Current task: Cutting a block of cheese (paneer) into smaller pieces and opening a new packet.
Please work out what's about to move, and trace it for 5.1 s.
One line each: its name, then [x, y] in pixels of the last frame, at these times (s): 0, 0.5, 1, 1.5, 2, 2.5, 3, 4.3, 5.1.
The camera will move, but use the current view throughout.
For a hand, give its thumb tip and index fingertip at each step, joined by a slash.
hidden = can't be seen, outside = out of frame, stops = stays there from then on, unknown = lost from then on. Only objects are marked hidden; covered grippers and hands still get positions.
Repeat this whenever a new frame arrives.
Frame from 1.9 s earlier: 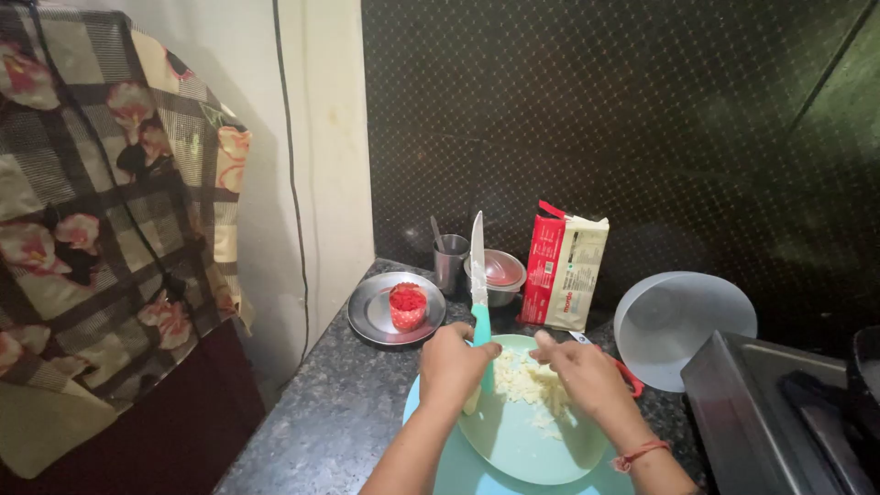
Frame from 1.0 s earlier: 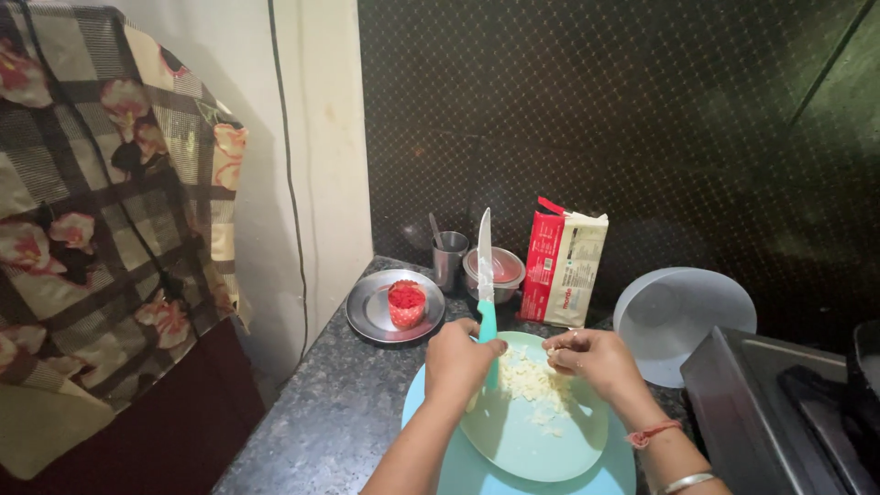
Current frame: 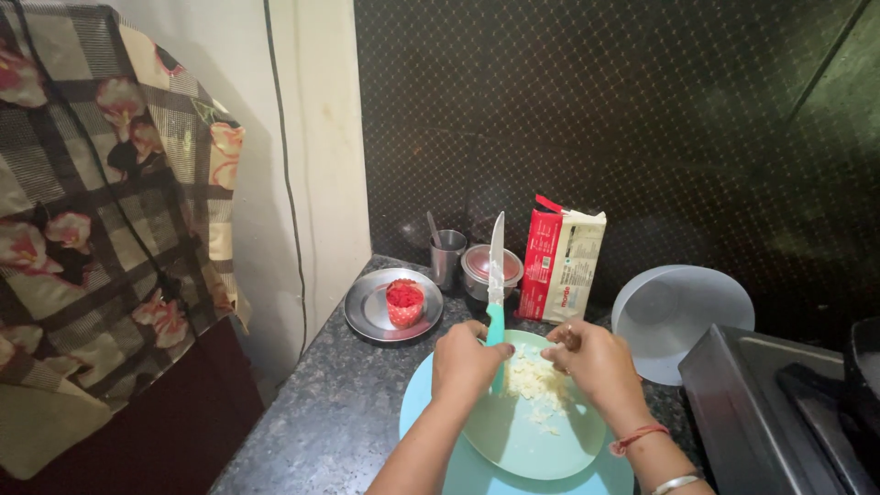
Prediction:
knife with teal handle: [496, 300] [541, 310] [539, 335] [537, 327] [564, 334] [573, 323] [561, 331] [539, 339] [547, 332]
small piece of paneer: hidden hidden hidden hidden [464, 331] [486, 330] [482, 332] [526, 346] [535, 334]
left hand: [510, 350]/[488, 339] [549, 361]/[534, 356] [471, 326]/[474, 324] [473, 329]/[474, 326] [476, 339]/[476, 327] [477, 313]/[487, 324] [473, 321]/[483, 323] [517, 340]/[529, 346] [533, 332]/[550, 328]
right hand: [545, 352]/[554, 343] [539, 329]/[532, 330] [533, 366]/[526, 358] [529, 355]/[515, 342] [555, 354]/[558, 354] [561, 344]/[552, 334] [558, 360]/[547, 349] [526, 347]/[540, 298] [548, 338]/[556, 309]

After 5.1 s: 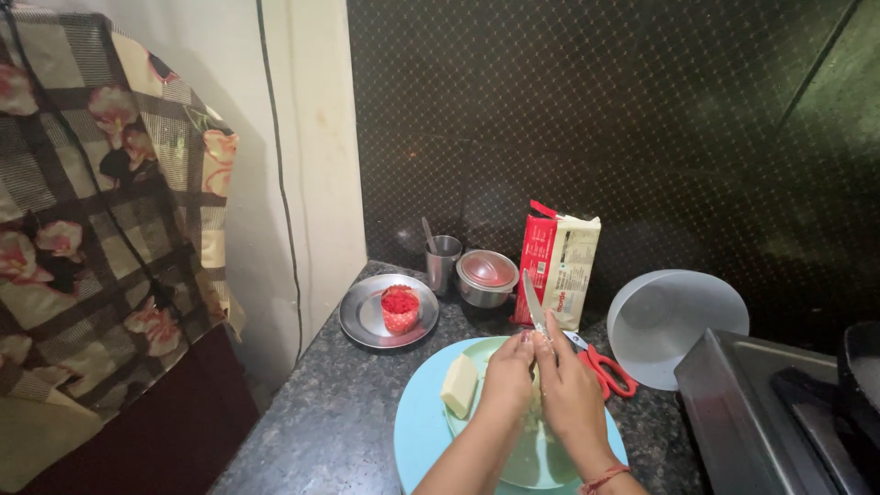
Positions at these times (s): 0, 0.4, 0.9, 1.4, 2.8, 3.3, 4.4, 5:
knife with teal handle: [542, 337] [538, 336] [533, 335] [531, 337] [531, 354] [525, 355] [561, 352] [551, 354]
small piece of paneer: [531, 340] [530, 340] [525, 339] [523, 344] [520, 359] [517, 359] [500, 363] [515, 369]
left hand: [528, 337]/[545, 333] [525, 342]/[545, 338] [522, 341]/[543, 337] [521, 349]/[538, 344] [515, 362]/[532, 353] [513, 369]/[529, 355] [502, 365]/[504, 347] [504, 368]/[513, 354]
right hand: [543, 343]/[551, 314] [536, 338]/[541, 318] [530, 338]/[533, 319] [529, 343]/[526, 326] [527, 364]/[523, 344] [525, 366]/[524, 348] [550, 378]/[553, 318] [551, 358]/[547, 333]

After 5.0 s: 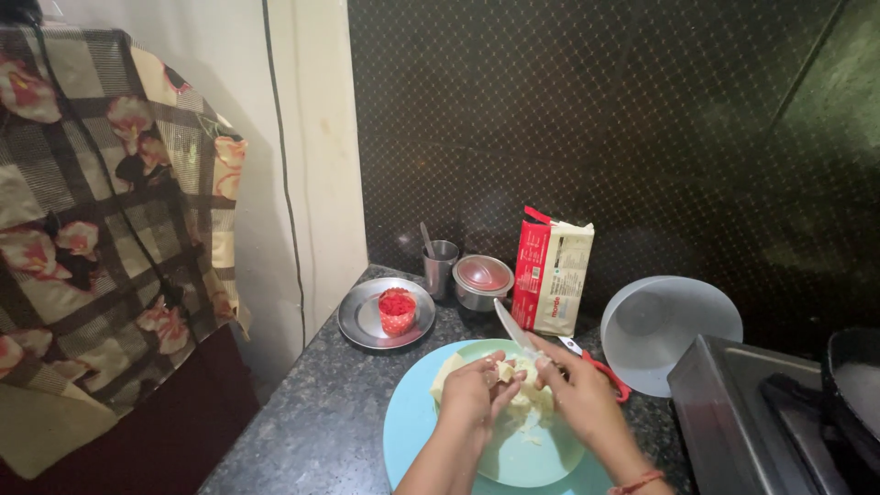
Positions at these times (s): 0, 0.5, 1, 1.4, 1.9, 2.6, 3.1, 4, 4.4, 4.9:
small piece of paneer: [505, 371] [512, 370] [520, 361] [517, 361] [508, 365] [514, 365] [522, 358] stops
left hand: [494, 371]/[503, 357] [502, 360]/[514, 365] [514, 365]/[528, 366] [511, 359]/[524, 369] [503, 359]/[512, 366] [502, 349]/[521, 359] [514, 355]/[530, 360] [509, 355]/[527, 357] [514, 357]/[532, 362] [518, 358]/[532, 359]
right hand: [536, 360]/[534, 336] [517, 372]/[528, 336] [523, 368]/[531, 337] [519, 366]/[531, 330] [539, 371]/[546, 354] [533, 364]/[539, 331] [525, 370]/[542, 331] [523, 363]/[540, 323] [522, 367]/[547, 329] [524, 366]/[550, 330]

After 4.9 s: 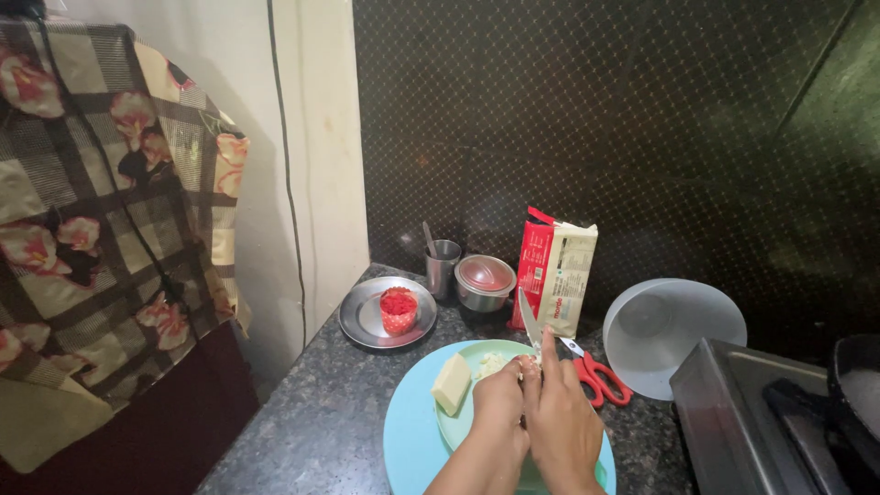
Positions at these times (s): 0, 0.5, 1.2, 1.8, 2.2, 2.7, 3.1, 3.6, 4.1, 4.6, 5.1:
knife with teal handle: [538, 352] [537, 350] [529, 349] [514, 355] [531, 359] [538, 355] [552, 356] [543, 356] [537, 342] stops
small piece of paneer: [529, 362] [528, 360] [524, 358] [512, 362] [506, 367] [501, 365] [502, 359] [516, 353] [525, 349] hidden hidden
left hand: [520, 359]/[533, 360] [519, 360]/[534, 358] [517, 356]/[530, 359] [505, 361]/[518, 360] [485, 364]/[501, 354] [511, 377]/[501, 355] [513, 362]/[508, 348] [511, 352]/[521, 362] [523, 353]/[531, 356] [528, 339]/[541, 344] [528, 345]/[537, 356]
right hand: [526, 367]/[552, 332] [526, 367]/[546, 330] [526, 358]/[532, 328] [512, 361]/[514, 341] [525, 388]/[529, 336] [536, 368]/[536, 344] [541, 367]/[550, 348] [536, 361]/[540, 332] [531, 348]/[537, 320] [537, 339]/[534, 313] [539, 343]/[536, 321]

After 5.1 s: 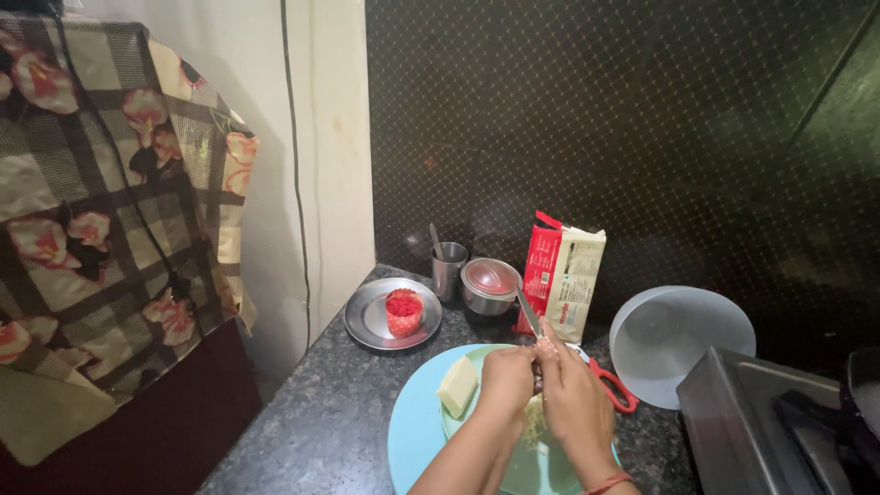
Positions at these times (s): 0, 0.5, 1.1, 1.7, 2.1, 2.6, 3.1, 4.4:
knife with teal handle: [542, 340] [531, 338] [528, 348] [547, 351] [551, 362] [547, 379] [542, 387] [562, 351]
left hand: [535, 346]/[544, 358] [524, 344]/[540, 351] [521, 351]/[537, 357] [500, 357]/[503, 354] [499, 357]/[507, 359] [486, 354]/[495, 354] [482, 351]/[492, 356] [489, 348]/[498, 354]
right hand: [548, 344]/[544, 323] [534, 341]/[529, 327] [524, 352]/[526, 328] [545, 362]/[544, 334] [538, 367]/[549, 345] [535, 395]/[552, 368] [534, 399]/[544, 382] [546, 370]/[546, 370]

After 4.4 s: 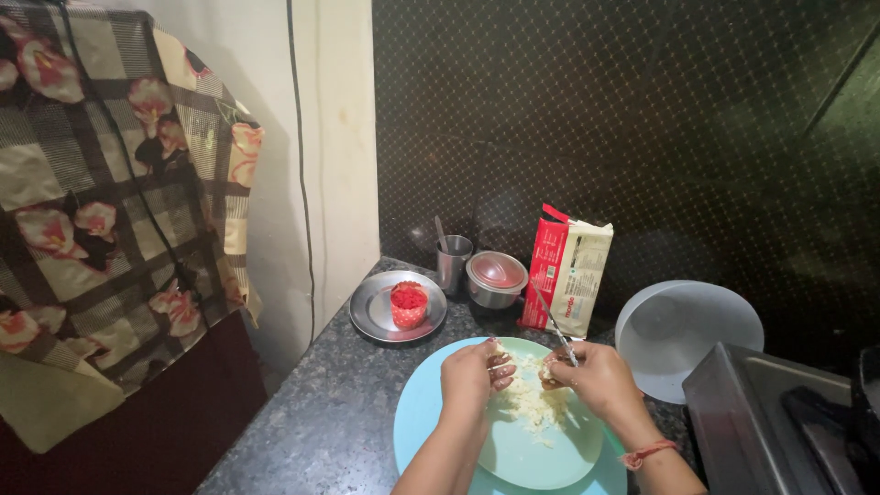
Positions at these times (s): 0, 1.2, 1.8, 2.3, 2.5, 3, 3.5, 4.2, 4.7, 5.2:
knife with teal handle: [567, 346] [550, 363] [537, 354] [548, 345] [547, 344] [546, 342] [537, 342] stops
left hand: [493, 343]/[502, 348] [505, 357]/[517, 355] [514, 355]/[526, 354] [534, 348]/[546, 350] [538, 347]/[550, 348] [528, 351]/[536, 349] [531, 354]/[542, 357] stops
right hand: [551, 365]/[550, 365] [532, 370]/[547, 354] [528, 361]/[534, 323] [544, 351]/[549, 314] [548, 347]/[548, 318] [540, 347]/[552, 316] [541, 351]/[537, 325] stops

